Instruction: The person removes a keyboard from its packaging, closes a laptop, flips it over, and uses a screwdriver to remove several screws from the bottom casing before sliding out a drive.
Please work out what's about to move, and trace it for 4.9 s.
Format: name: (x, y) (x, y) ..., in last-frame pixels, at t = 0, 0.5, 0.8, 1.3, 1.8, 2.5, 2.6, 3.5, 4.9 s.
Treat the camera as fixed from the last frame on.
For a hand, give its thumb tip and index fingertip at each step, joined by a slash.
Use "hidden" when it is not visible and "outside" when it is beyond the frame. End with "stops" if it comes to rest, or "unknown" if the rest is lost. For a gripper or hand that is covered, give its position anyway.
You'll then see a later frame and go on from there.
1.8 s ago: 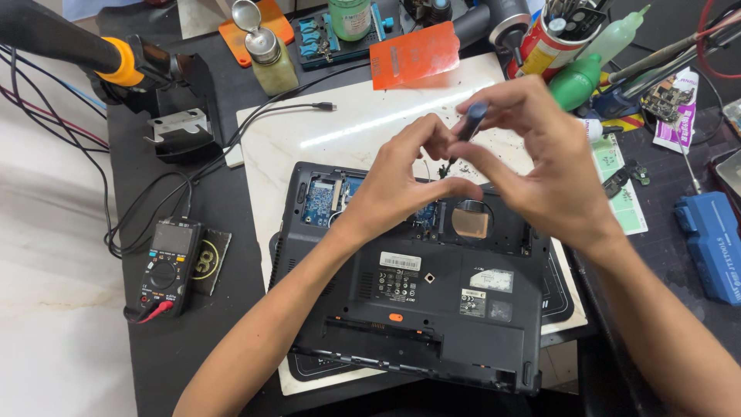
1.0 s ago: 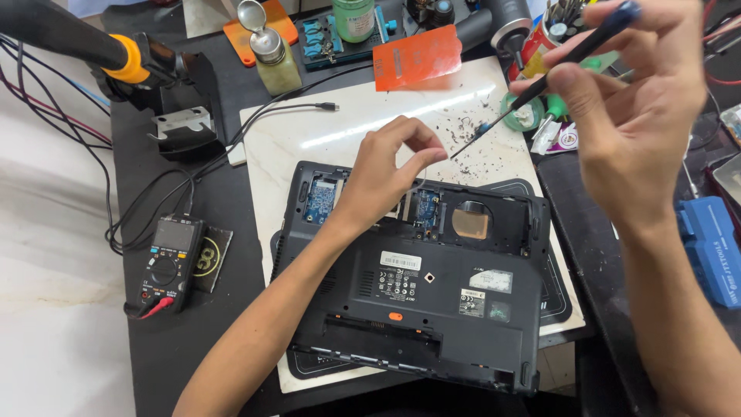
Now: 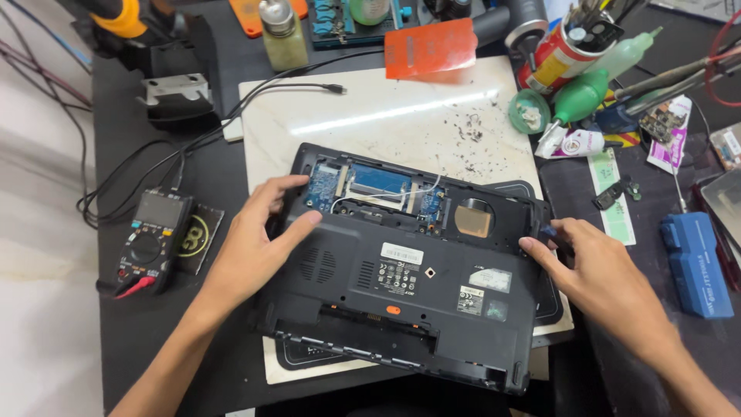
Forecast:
black laptop: (399, 266) (384, 257) (371, 225) (368, 219) (389, 216) stops
blue and black precision screwdriver: (549, 233) (537, 209) (505, 137) (506, 131) (651, 215) (641, 252) (645, 251) (646, 265) (641, 262)
left hand: (314, 216)/(303, 181) (269, 214)/(277, 186) (242, 217)/(246, 187) (256, 228)/(256, 197) (384, 231)/(401, 213) (568, 277)/(584, 256) (578, 275)/(592, 254) (592, 281)/(606, 259) (616, 293)/(618, 258)
right hand: (528, 245)/(552, 231) (507, 215)/(533, 218) (475, 150)/(498, 146) (477, 141)/(488, 123) (627, 217)/(656, 176) (629, 260)/(709, 237) (636, 259)/(719, 237) (608, 275)/(716, 259) (653, 280)/(701, 253)

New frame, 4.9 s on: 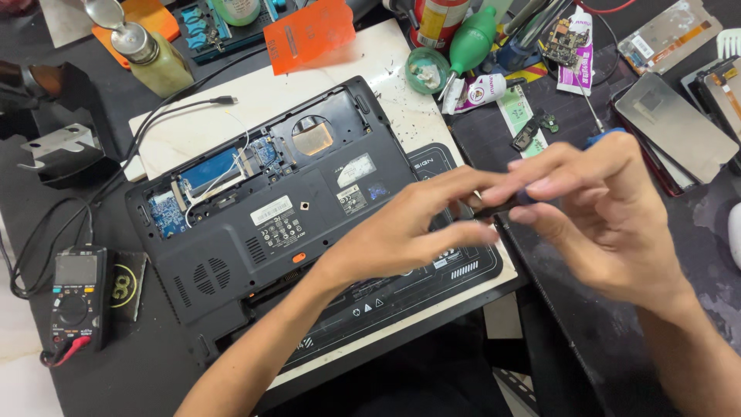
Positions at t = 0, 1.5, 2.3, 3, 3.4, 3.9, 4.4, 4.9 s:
blue and black precision screwdriver: (501, 207) (546, 159) (222, 280) (136, 380) outside outside outside outside
left hand: (492, 243)/(497, 205) (479, 219)/(448, 193) (200, 345)/(219, 309) (161, 395)/(169, 368) (151, 407)/(164, 379) (133, 416)/(120, 385) (146, 409)/(116, 381) (155, 414)/(124, 395)
right hand: (520, 222)/(549, 184) (550, 160)/(581, 136) (244, 268)/(214, 240) (166, 378)/(118, 366) outside outside outside outside

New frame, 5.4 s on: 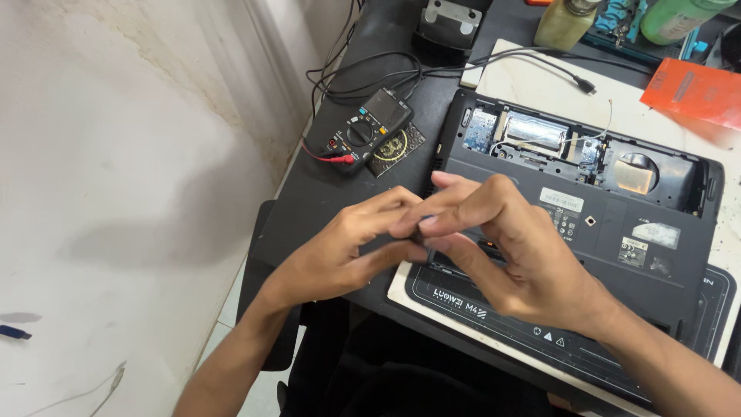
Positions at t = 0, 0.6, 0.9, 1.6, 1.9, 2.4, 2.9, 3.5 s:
blue and black precision screwdriver: (421, 229) (444, 222) (478, 208) (619, 194) outside outside hidden hidden
left hand: (428, 269)/(428, 235) (400, 269)/(399, 228) (412, 246)/(396, 231) (538, 272)/(505, 228) (559, 308)/(538, 263) (552, 293)/(534, 268) (461, 174)/(449, 173) (440, 162)/(426, 126)
right hand: (434, 253)/(445, 228) (448, 240)/(476, 199) (494, 209)/(548, 169) (610, 200)/(703, 159) outside outside outside (683, 272)/(697, 257)

